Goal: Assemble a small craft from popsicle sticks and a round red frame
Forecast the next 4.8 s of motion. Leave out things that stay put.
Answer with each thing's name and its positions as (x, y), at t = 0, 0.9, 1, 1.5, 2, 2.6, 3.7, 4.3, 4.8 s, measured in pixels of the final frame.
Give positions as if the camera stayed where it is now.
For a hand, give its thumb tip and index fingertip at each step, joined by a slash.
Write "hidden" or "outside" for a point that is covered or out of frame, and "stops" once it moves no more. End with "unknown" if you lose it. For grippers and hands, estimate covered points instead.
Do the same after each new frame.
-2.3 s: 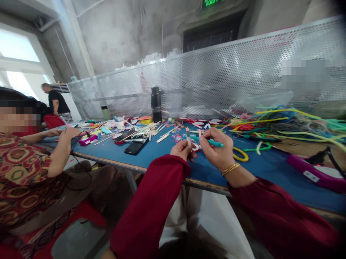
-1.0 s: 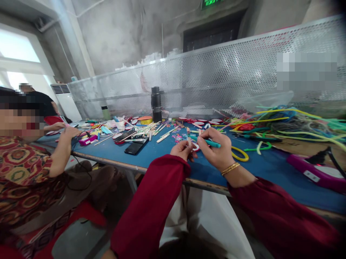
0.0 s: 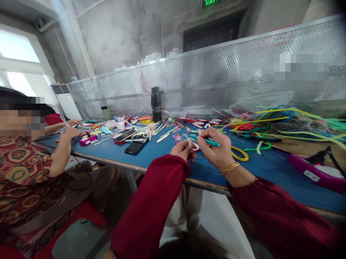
popsicle stick with colored bands: (189, 137) (189, 137) (189, 137) (189, 137) (189, 137) (190, 138) (199, 149) (191, 143) (191, 140)
teal marker: (207, 141) (207, 141) (207, 141) (208, 141) (208, 142) (214, 133) (207, 120) hidden hidden
left hand: (197, 142)/(195, 148) (197, 142)/(195, 148) (198, 142)/(195, 148) (197, 142)/(195, 147) (197, 142)/(195, 147) (196, 144)/(196, 148) (201, 153)/(205, 161) (197, 144)/(199, 154) (197, 146)/(195, 151)
right hand: (199, 137)/(202, 142) (199, 137)/(202, 142) (199, 137)/(203, 143) (200, 137)/(204, 143) (200, 137)/(204, 143) (207, 128)/(207, 128) (207, 123)/(209, 123) (203, 125)/(208, 126) (210, 121)/(213, 124)

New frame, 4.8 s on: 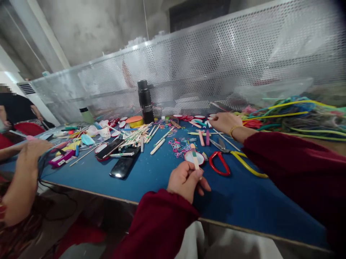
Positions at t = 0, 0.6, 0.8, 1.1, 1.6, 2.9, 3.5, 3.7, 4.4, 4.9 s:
popsicle stick with colored bands: (195, 157) (190, 153) (191, 153) (191, 154) (191, 157) hidden hidden hidden (185, 139) (188, 135)
left hand: (204, 168)/(200, 173) (197, 165)/(195, 171) (201, 163)/(196, 172) (199, 164)/(195, 171) (200, 167)/(193, 168) unknown
right hand: (210, 121)/(213, 124) (193, 163)/(194, 166) (194, 164)/(195, 167) (206, 153)/(207, 155) (225, 147)/(224, 150) (203, 139)/(207, 141) (196, 149)/(200, 152) (196, 150)/(200, 153) (195, 150)/(198, 153) (198, 148)/(199, 150)

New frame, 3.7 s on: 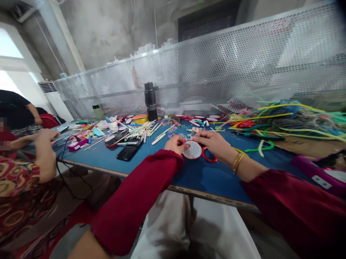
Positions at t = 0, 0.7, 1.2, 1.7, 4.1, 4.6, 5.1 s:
popsicle stick with colored bands: hidden (183, 131) (185, 128) (185, 128) (185, 139) stops
round red frame with white center: (191, 150) (189, 145) (190, 143) (191, 144) (191, 158) stops
pink hot glue gun: hidden hidden hidden hidden hidden (272, 127) (263, 126)
clear plastic bag: hidden hidden hidden hidden hidden (319, 100) (243, 144)
left hand: (190, 146)/(186, 144) (187, 143)/(185, 136) (182, 135)/(187, 134) (187, 137)/(187, 134) (190, 141)/(187, 141) stops

